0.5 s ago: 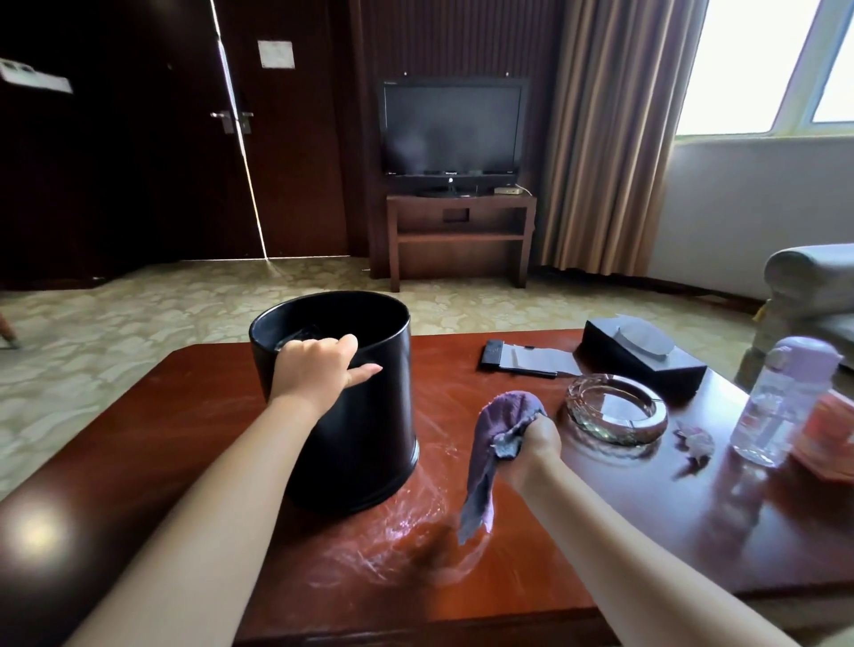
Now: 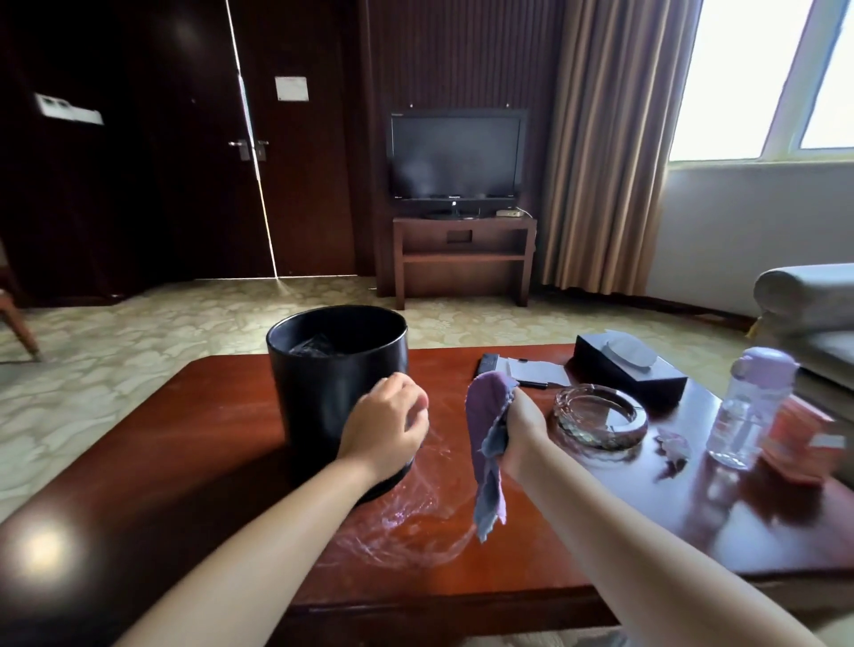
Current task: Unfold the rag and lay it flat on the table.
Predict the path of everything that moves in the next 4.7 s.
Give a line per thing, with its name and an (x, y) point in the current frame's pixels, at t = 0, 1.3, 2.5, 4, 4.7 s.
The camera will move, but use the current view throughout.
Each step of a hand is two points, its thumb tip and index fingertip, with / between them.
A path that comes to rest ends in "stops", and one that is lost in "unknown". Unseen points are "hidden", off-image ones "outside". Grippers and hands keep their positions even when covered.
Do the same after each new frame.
blue-purple rag: (488, 443) (465, 481) (452, 531) (482, 476) (481, 462)
left hand: (422, 407)/(423, 413) (397, 382)/(395, 394) (387, 437)/(388, 439) (467, 471)/(452, 447) (455, 484)/(447, 459)
right hand: (499, 390)/(483, 398) (529, 436)/(531, 442) (505, 459)/(493, 462) (499, 463)/(509, 440) (511, 480)/(512, 465)

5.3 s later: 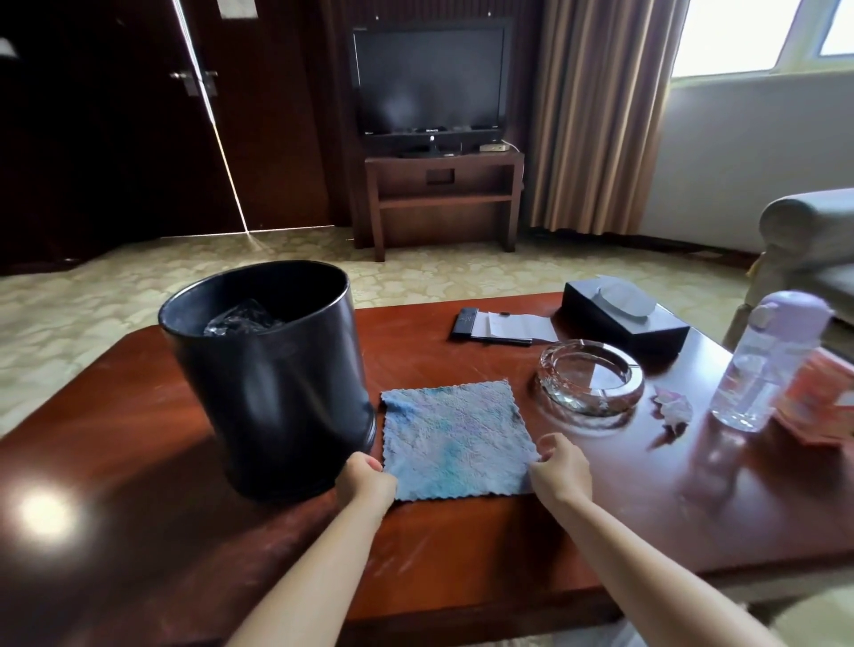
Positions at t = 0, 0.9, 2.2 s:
left hand: (385, 489)/(382, 471) (406, 433)/(414, 424) (428, 417)/(406, 398)
right hand: (543, 464)/(537, 443) (495, 417)/(489, 402) (454, 422)/(468, 395)

